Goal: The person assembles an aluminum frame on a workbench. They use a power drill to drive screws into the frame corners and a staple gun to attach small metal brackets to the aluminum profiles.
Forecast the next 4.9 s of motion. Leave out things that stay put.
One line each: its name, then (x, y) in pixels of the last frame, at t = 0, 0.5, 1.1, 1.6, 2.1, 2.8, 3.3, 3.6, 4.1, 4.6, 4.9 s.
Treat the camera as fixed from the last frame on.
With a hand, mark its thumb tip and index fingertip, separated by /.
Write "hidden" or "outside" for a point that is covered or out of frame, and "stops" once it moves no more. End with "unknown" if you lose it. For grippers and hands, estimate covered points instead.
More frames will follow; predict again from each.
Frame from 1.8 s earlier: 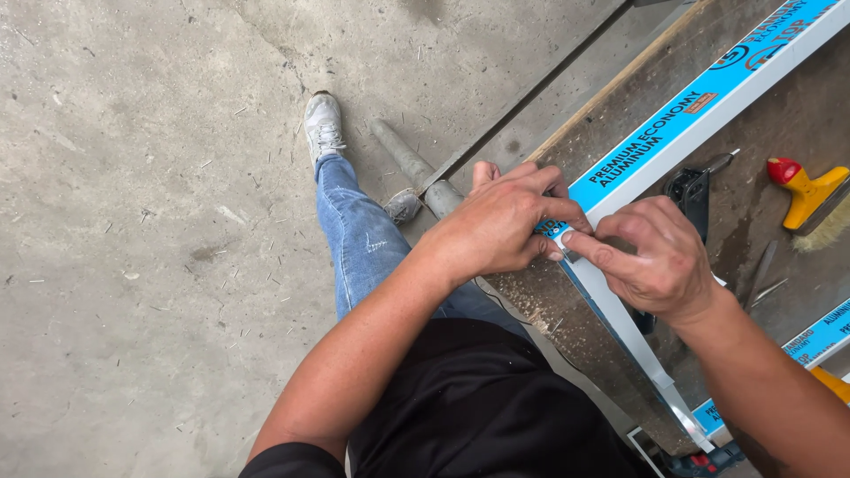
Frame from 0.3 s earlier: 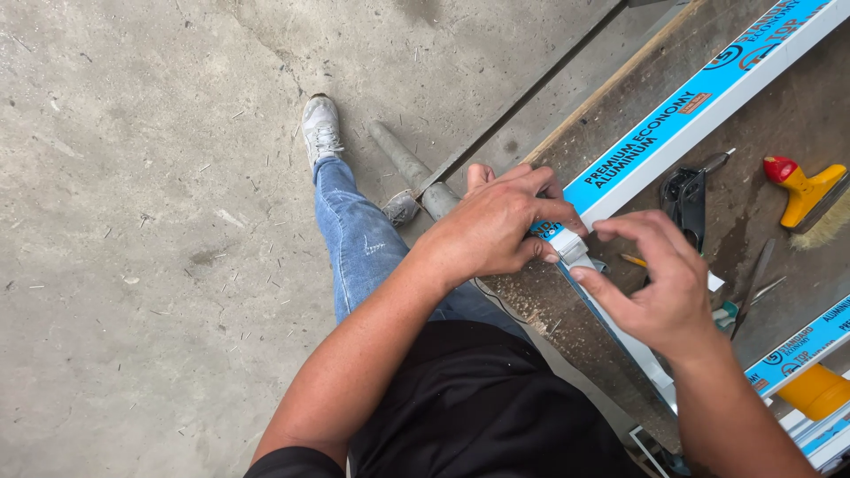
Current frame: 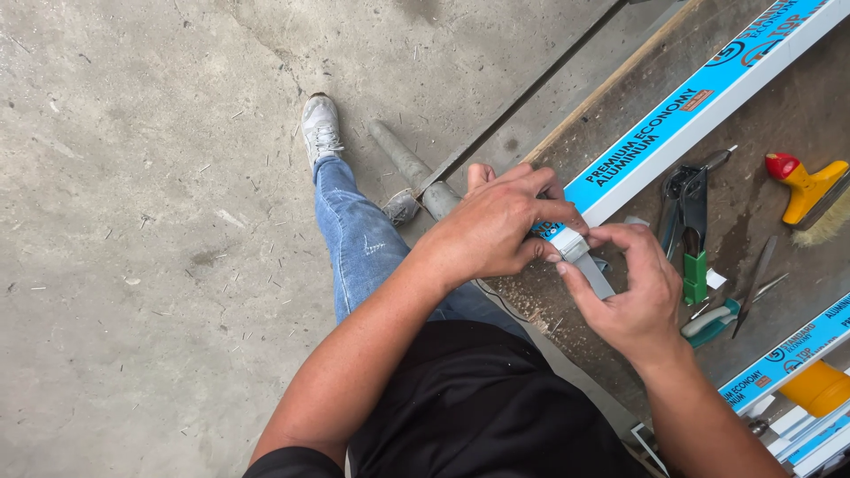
short square aluminum tube offcut: (570, 243) (642, 248) (695, 228) (699, 213) stops
hand rivet gun with green and black handles: (688, 219) (688, 219) (688, 219) (688, 219) (701, 213) (671, 394) (613, 356) (607, 356) (614, 358) (578, 359) (581, 362)
left hand: (556, 262)/(578, 230) (549, 267)/(574, 204) (563, 265)/(554, 226) (515, 297)/(502, 248) (551, 282)/(573, 234) (540, 215)/(561, 242) (579, 232)/(561, 246) (565, 227)/(554, 243) (569, 233)/(576, 237) (563, 230)/(574, 236) (572, 234)/(578, 245)
right hand: (560, 264)/(596, 230) (640, 260)/(682, 236) (696, 243)/(727, 233) (698, 263)/(753, 232) (679, 243)/(698, 217) (631, 433)/(632, 351) (576, 406)/(580, 349) (572, 409)/(577, 340) (581, 409)/(580, 352) (566, 412)/(550, 359) (569, 416)/(553, 357)

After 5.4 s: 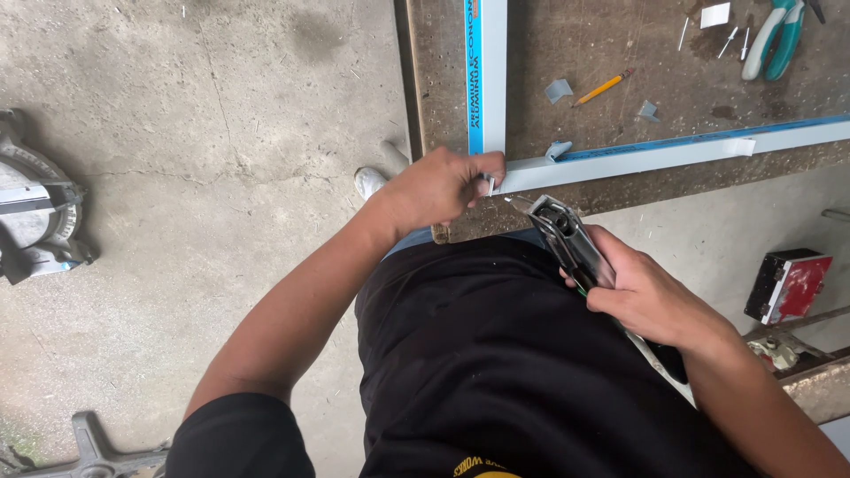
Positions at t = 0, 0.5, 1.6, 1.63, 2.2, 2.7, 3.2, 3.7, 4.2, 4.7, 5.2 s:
hand rivet gun with green and black handles: (576, 250) (589, 244) (566, 237) (566, 237) (563, 236) (561, 231) (549, 227) (552, 220) (551, 217) (551, 233) (557, 240)
left hand: (479, 187)/(490, 192) (448, 174)/(490, 183) (483, 180)/(496, 184) (482, 179)/(495, 186) (485, 182)/(490, 189) (484, 182)/(490, 190) (488, 181)/(495, 184) (486, 179)/(496, 185) (472, 199)/(482, 155) (491, 204)/(489, 174) (493, 201)/(491, 182)
right hand: (597, 297)/(562, 260) (597, 293)/(571, 238) (586, 286)/(551, 238) (586, 286)/(550, 237) (592, 283)/(559, 245) (589, 280)/(557, 237) (532, 254)/(562, 257) (536, 247)/(565, 259) (535, 245)/(568, 259) (548, 274)/(580, 267) (594, 290)/(561, 266)

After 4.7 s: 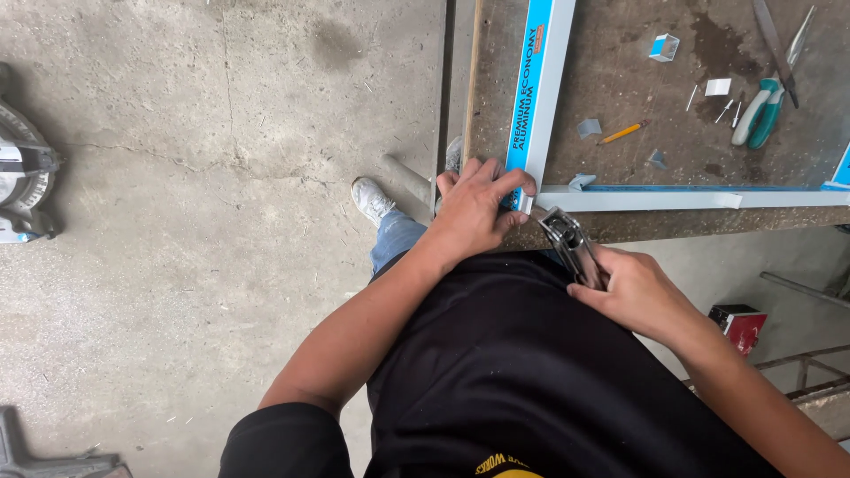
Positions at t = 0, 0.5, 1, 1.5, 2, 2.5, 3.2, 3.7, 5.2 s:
hand rivet gun with green and black handles: (575, 252) (586, 258) (580, 254) (578, 242) (572, 243) (586, 244) (579, 239) (580, 224) (767, 110)
left hand: (525, 219)/(528, 191) (525, 217)/(527, 199) (520, 218)/(526, 200) (519, 217)/(524, 193) (519, 217)/(522, 194) (518, 214)/(526, 198) (519, 217)/(523, 192) (518, 219)/(516, 161) (530, 259)/(523, 246)
right hand: (569, 290)/(597, 286) (620, 306)/(585, 283) (596, 297)/(600, 283) (559, 265)/(585, 274) (556, 274)/(582, 268) (606, 293)/(591, 276) (559, 265)/(593, 269) (574, 252)/(601, 261) (734, 164)/(733, 149)

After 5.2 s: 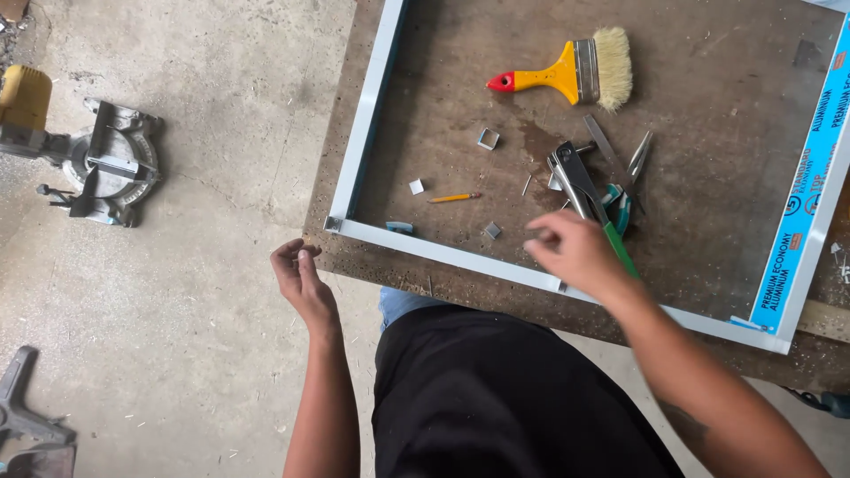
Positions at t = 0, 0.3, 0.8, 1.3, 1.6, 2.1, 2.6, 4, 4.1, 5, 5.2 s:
short square aluminum tube offcut: (489, 138) (489, 138) (464, 151) (303, 217) (324, 220) (337, 223) stops
left hand: (300, 252)/(301, 243) (284, 282)/(284, 273) (225, 255)/(232, 247) (222, 190)/(238, 187) (231, 188)/(245, 185) (222, 199)/(234, 196) (216, 202)/(229, 200) (214, 212)/(227, 208) stops
right hand: (536, 238)/(535, 225) (497, 200)/(501, 182) (463, 169)/(463, 146) (301, 227)/(302, 205) (313, 231)/(329, 212) (336, 240)/(341, 214) (339, 236)/(341, 216) stops

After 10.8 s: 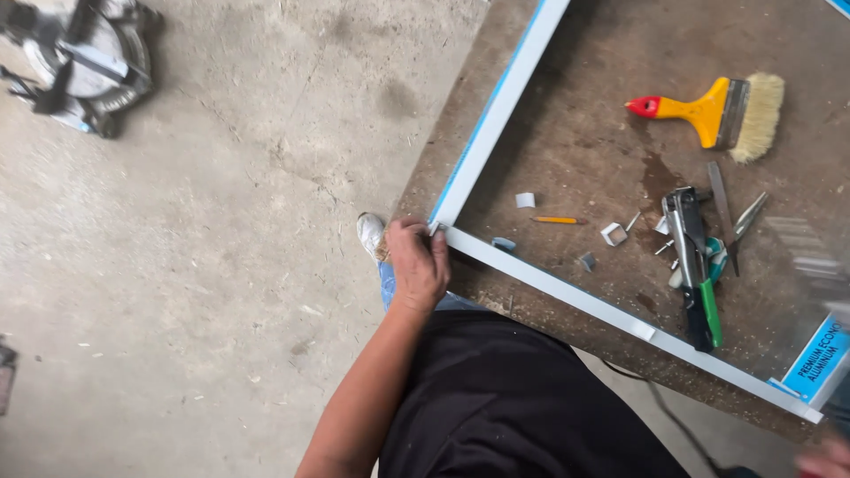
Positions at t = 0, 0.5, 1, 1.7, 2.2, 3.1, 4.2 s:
blue-gray power drill: hidden (559, 335) (499, 277) (509, 287) (528, 314) (505, 301) (513, 281)
right hand: (824, 323)/(813, 378) (551, 393)/(567, 291) (513, 272)/(515, 259) (518, 288)/(516, 259) (530, 378)/(529, 263) (497, 339)/(508, 248) (520, 338)/(507, 244)

